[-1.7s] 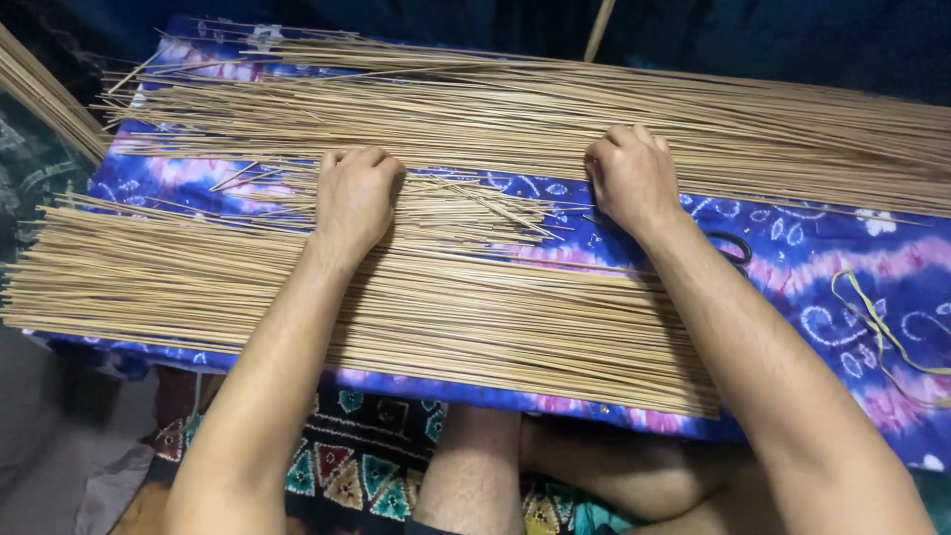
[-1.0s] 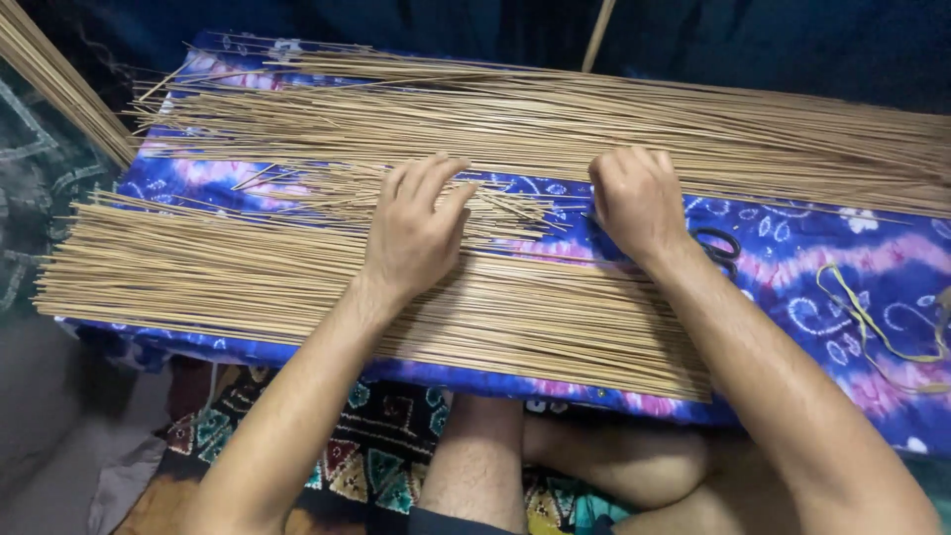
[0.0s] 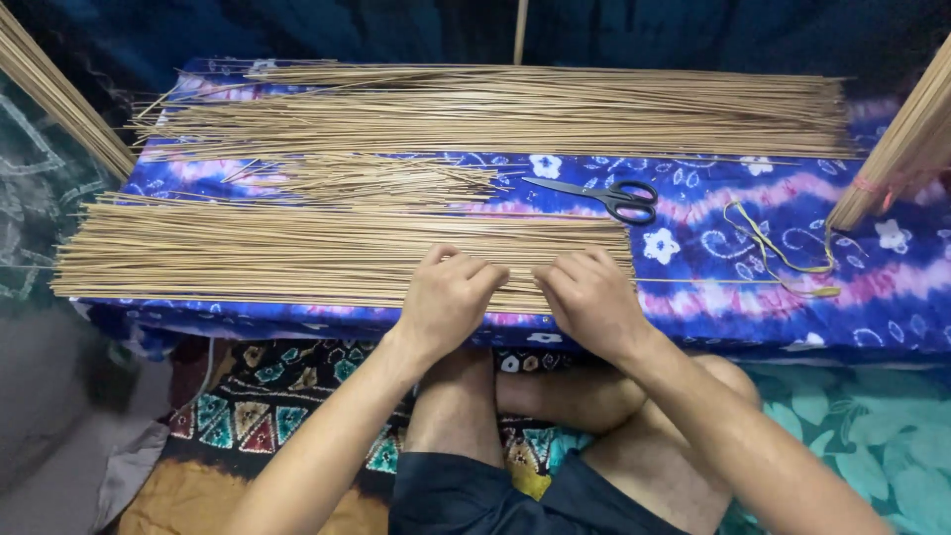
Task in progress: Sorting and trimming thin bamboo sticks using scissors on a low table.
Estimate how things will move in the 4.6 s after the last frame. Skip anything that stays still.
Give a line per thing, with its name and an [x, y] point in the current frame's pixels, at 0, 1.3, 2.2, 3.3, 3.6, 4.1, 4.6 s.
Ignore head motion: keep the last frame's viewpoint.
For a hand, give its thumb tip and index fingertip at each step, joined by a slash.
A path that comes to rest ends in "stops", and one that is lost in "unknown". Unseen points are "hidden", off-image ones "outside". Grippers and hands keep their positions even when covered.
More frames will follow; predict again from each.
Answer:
long thin bamboo stick: [416, 272] [312, 246] [317, 246] [308, 254] [319, 278] [327, 283] [347, 286]
left hand: [501, 273]/[504, 273] [503, 246]/[498, 250] [505, 262]/[501, 253] [489, 269]/[502, 259] [506, 275]/[509, 270] [506, 277]/[508, 280] [541, 302]/[539, 300]
right hand: [542, 279]/[537, 276] [629, 256]/[626, 251] [633, 259]/[630, 255] [632, 277]/[627, 269] [653, 263]/[656, 248] [639, 283]/[660, 246] [563, 308]/[558, 301]

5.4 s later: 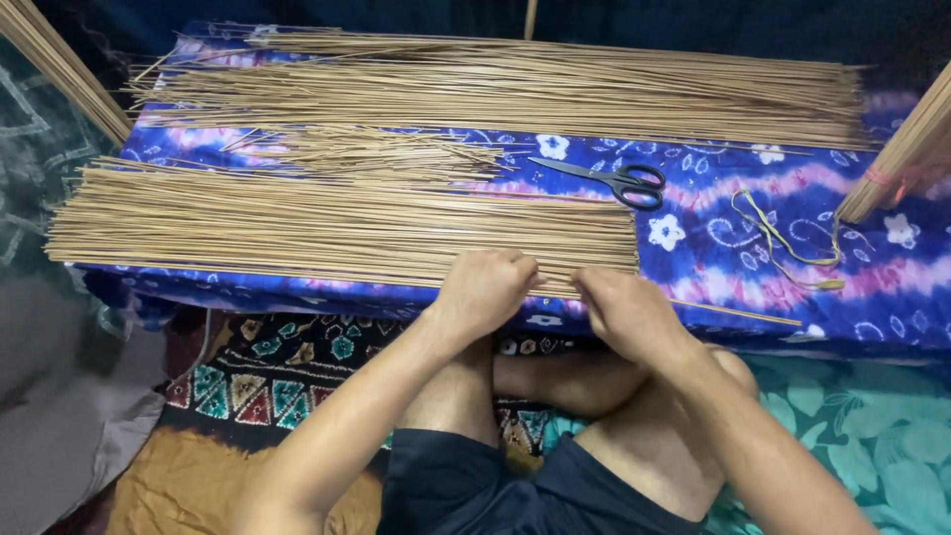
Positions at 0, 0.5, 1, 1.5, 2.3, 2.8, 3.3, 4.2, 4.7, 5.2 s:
black-handled scissors: [609, 178] [609, 178] [609, 178] [609, 178] [609, 178] [609, 178] [606, 174] [585, 197] [541, 232] [541, 234]
long thin bamboo stick: [438, 259] [576, 287] [646, 291] [659, 304] [688, 344] [588, 341] [548, 328] [534, 317] stops
left hand: [534, 275]/[527, 277] [525, 276]/[516, 278] [483, 260]/[474, 259] [511, 272]/[503, 270] [537, 283]/[529, 289] [510, 237]/[526, 222] [499, 247]/[513, 241] [509, 255]/[520, 247] stops
right hand: [586, 295]/[585, 296] [574, 295]/[578, 301] [625, 293]/[628, 298] [612, 299]/[605, 297] [602, 295]/[585, 300] [567, 308]/[547, 303] [641, 200]/[640, 193] [597, 248]/[637, 216] [559, 266]/[600, 251] [561, 261]/[598, 244]

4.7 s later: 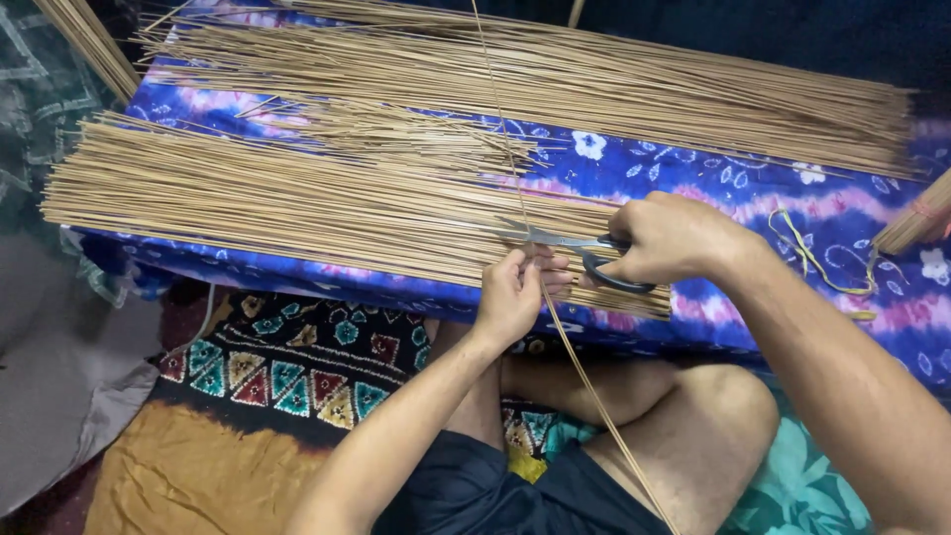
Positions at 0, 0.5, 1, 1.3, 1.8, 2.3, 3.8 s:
black-handled scissors: [584, 245] [583, 248] [596, 200] [642, 185] [656, 194] stops
long thin bamboo stick: [559, 324] [560, 327] [626, 445] [627, 445] [637, 426] [677, 322] [464, 254]
left hand: [537, 261]/[556, 252] [536, 264]/[558, 256] [537, 258]/[557, 252] [534, 259]/[551, 253] [502, 235]/[517, 226] [353, 188]/[365, 176] [499, 257]/[497, 259]
right hand: [597, 281]/[640, 269] [600, 276]/[639, 262] [612, 233]/[639, 227] [676, 212]/[682, 204] [567, 305]/[558, 291] [595, 290]/[588, 297] [653, 290]/[651, 292]

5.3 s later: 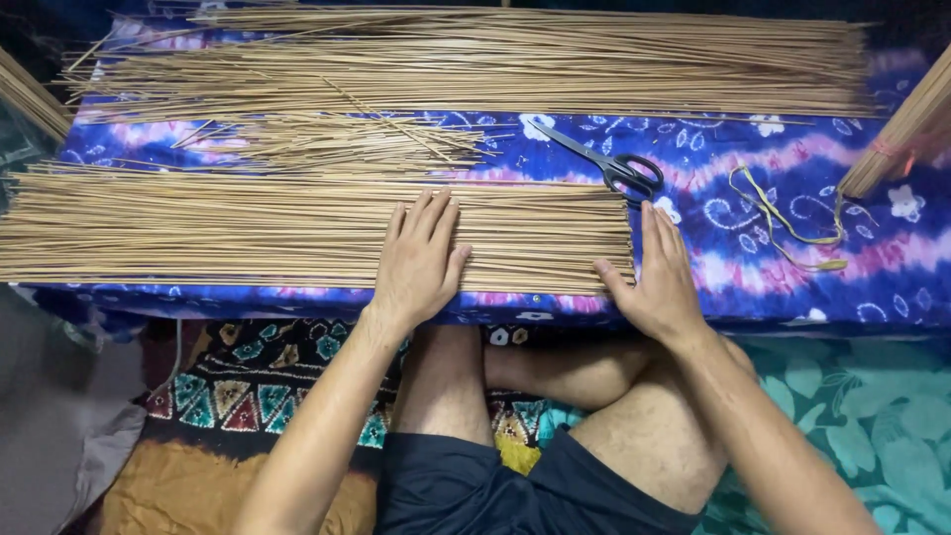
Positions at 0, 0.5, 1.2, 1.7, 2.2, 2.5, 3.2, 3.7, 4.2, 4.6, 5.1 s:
short thin bamboo piece: [388, 120] [388, 120] [388, 120] [388, 120] [388, 120] [385, 119] [426, 124] hidden hidden hidden hidden
long thin bamboo stick: hidden hidden hidden hidden hidden hidden hidden hidden [489, 95] [481, 99] [416, 219]
left hand: [467, 245]/[455, 203] [474, 243]/[458, 200] [480, 244]/[459, 200] [477, 244]/[458, 201] [480, 241]/[461, 201] [478, 241]/[459, 202] [479, 243]/[461, 202] [480, 244]/[466, 202] [481, 242]/[467, 200] [479, 244]/[464, 202] [481, 260]/[485, 235]
right hand: [599, 266]/[645, 208] [582, 259]/[632, 192] [568, 255]/[600, 201] [568, 252]/[600, 202] [472, 189]/[480, 179] [457, 170]/[465, 161] [509, 140]/[511, 132] [582, 101]/[576, 81] [570, 102]/[571, 96] [572, 101]/[571, 99] [520, 220]/[512, 218]

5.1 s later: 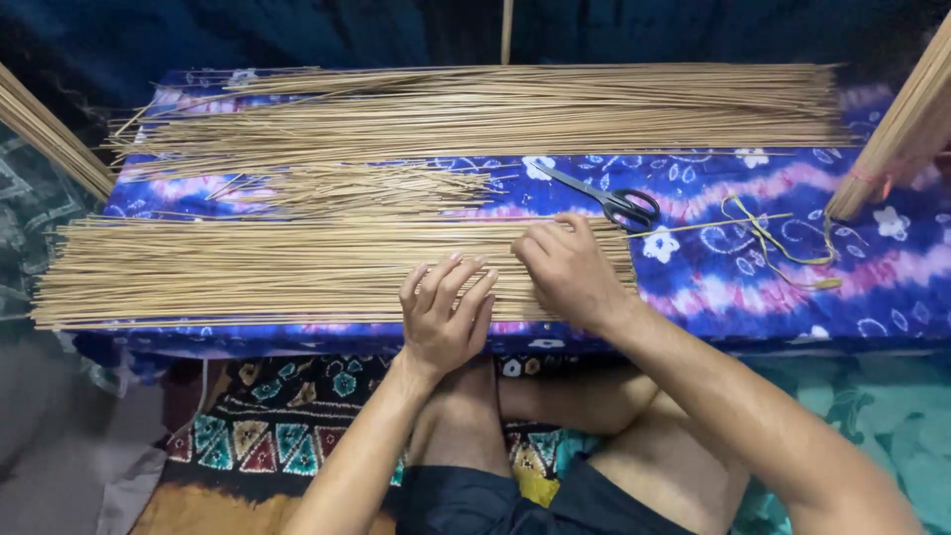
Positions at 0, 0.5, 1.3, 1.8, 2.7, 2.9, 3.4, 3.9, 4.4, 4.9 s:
long thin bamboo stick: [431, 259] [452, 300] [297, 291] [296, 276] [326, 251] [325, 251] [315, 260] [307, 287] [322, 316] [312, 311]
left hand: [493, 294]/[496, 271] [456, 299]/[454, 301] [463, 288]/[461, 290] [492, 283]/[494, 291] [509, 264]/[507, 266] [505, 260]/[510, 261] [498, 268]/[514, 263] [523, 286]/[528, 282] [531, 293]/[535, 297] [541, 312]/[540, 316]
right hand: [528, 256]/[520, 255] [589, 289]/[586, 288] [629, 293]/[624, 289] [610, 296]/[605, 288] [634, 266]/[631, 259] [634, 268]/[631, 261] [637, 274]/[632, 269] [655, 278]/[655, 265] [642, 286]/[662, 250] [590, 313]/[592, 280]

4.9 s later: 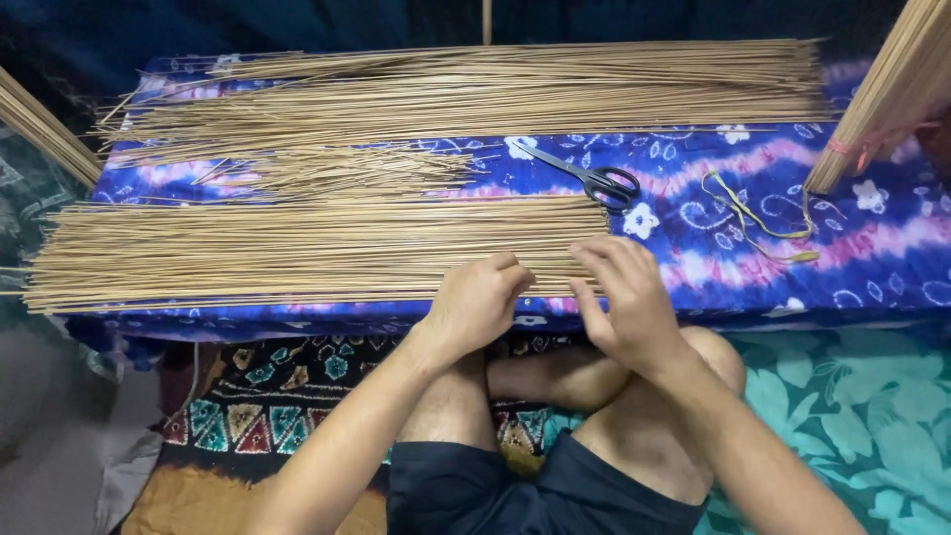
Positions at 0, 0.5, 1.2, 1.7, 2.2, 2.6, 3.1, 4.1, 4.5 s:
long thin bamboo stick: [297, 285] [324, 277] [427, 276] [519, 294] [609, 308] [620, 321] [635, 346] [584, 328] [541, 340]
left hand: [521, 285]/[521, 289] [513, 298]/[507, 297] [475, 283]/[471, 284] [515, 294]/[508, 292] [478, 283]/[475, 271] [495, 295]/[492, 280] [515, 305]/[509, 291] [489, 277]/[499, 264] [468, 239]/[489, 229]
right hand: [567, 284]/[569, 251] [577, 302]/[579, 305] [601, 299]/[597, 300] [555, 310]/[549, 308] [576, 311]/[567, 306] [567, 315]/[561, 317] [550, 331]/[528, 318] [568, 311]/[537, 300] [536, 329]/[512, 312]

